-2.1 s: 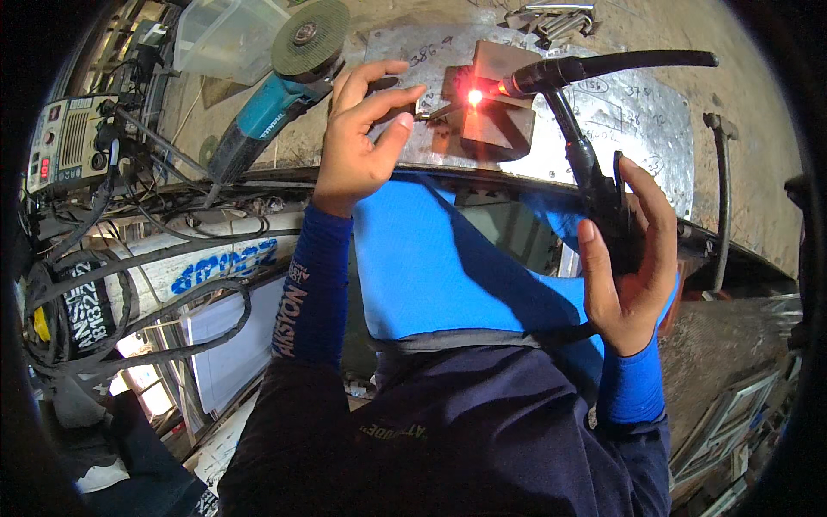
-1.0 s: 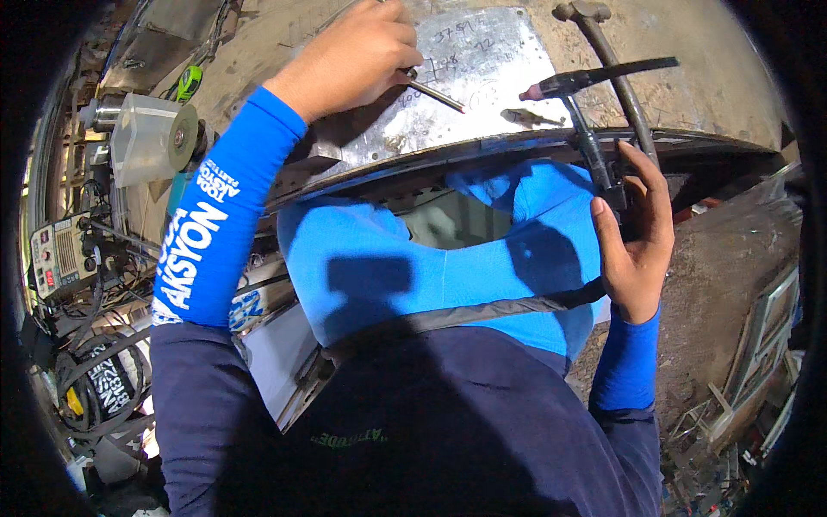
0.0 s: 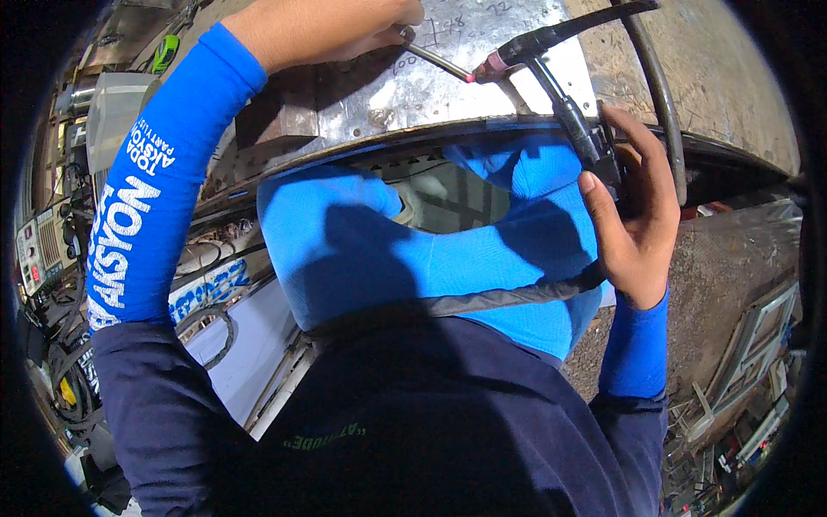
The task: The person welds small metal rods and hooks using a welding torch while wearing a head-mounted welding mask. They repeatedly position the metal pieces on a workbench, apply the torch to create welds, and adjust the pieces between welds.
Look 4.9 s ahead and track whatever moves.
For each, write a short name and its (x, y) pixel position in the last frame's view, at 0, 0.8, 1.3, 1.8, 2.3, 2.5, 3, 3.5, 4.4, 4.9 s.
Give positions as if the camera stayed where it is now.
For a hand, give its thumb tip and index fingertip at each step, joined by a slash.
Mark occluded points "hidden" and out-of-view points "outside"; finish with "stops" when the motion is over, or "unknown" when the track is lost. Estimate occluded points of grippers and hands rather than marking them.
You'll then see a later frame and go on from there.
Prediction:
black TIG welding torch: (566, 110) (556, 103) (545, 104) (539, 108) (534, 114) (537, 116) (545, 119) (535, 112) (520, 121) (521, 120)
bent steel rod hook: (433, 58) (431, 63) (425, 68) (423, 69) (423, 68) (427, 76) (411, 80) stops
left hand: (400, 38)/(385, 27) (406, 37)/(393, 26) (401, 41)/(391, 30) (401, 42)/(391, 29) (403, 42)/(399, 29) (397, 50)/(416, 44) (393, 50)/(399, 52) (395, 46)/(396, 50) (394, 51)/(395, 50) (386, 55)/(394, 54)
right hand: (594, 177)/(609, 113) (590, 166)/(598, 96) (589, 164)/(586, 94) (587, 171)/(575, 106) (584, 179)/(577, 114) (577, 177)/(584, 108) (579, 183)/(593, 112) (573, 176)/(582, 104) (560, 188)/(563, 123) (566, 185)/(569, 118)

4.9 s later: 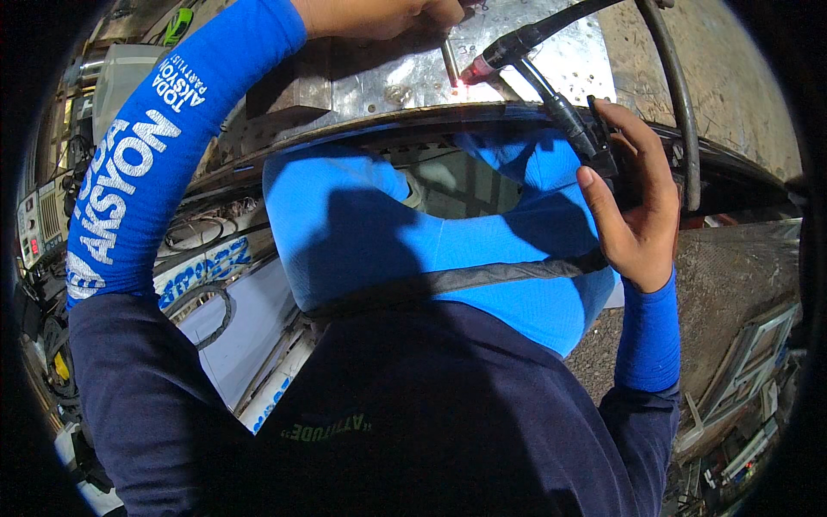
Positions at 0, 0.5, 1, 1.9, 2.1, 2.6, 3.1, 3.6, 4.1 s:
black TIG welding torch: (554, 103) (548, 109) (552, 106) (550, 111) (549, 112) (555, 109) (536, 113) (541, 113) (536, 118)
left hand: (424, 28)/(431, 28) (432, 26)/(434, 24) (432, 40)/(430, 30) (427, 34)/(430, 33) (439, 33)/(440, 33) (431, 36)/(436, 29) stops
right hand: (593, 172)/(601, 107) (587, 174)/(594, 110) (587, 173)/(597, 111) (582, 180)/(585, 119) (584, 177)/(598, 113) (590, 174)/(599, 112) (583, 187)/(573, 127) (582, 188)/(579, 132) (577, 190)/(567, 136)

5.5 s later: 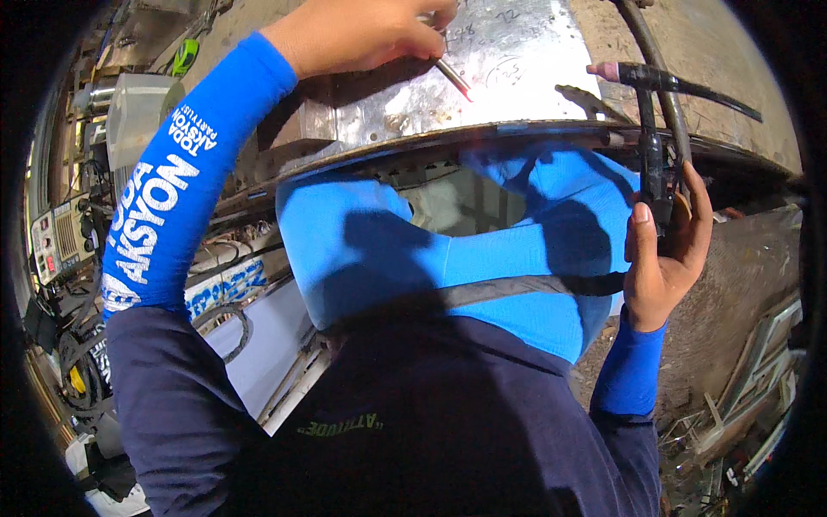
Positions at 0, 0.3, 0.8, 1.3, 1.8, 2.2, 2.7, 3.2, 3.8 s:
black TIG welding torch: (650, 136) (664, 155) (670, 168) (657, 159) (662, 171) (608, 137) (624, 124) (566, 120) (551, 119)
thin filler wire: hidden hidden outside outside outside (479, 103) (465, 104) stops
left hand: (419, 55)/(427, 49) (414, 49)/(435, 37) outside outside outside (437, 124)/(433, 116) (435, 131)/(431, 127) (436, 132)/(435, 131) (433, 139)/(433, 137)
right hand: (640, 205)/(681, 168) (649, 217)/(688, 185) (647, 214)/(694, 195) (638, 214)/(680, 190) (643, 227)/(686, 202) (612, 208)/(644, 167) (621, 189)/(650, 149) (586, 191)/(603, 140) (576, 189)/(582, 137)

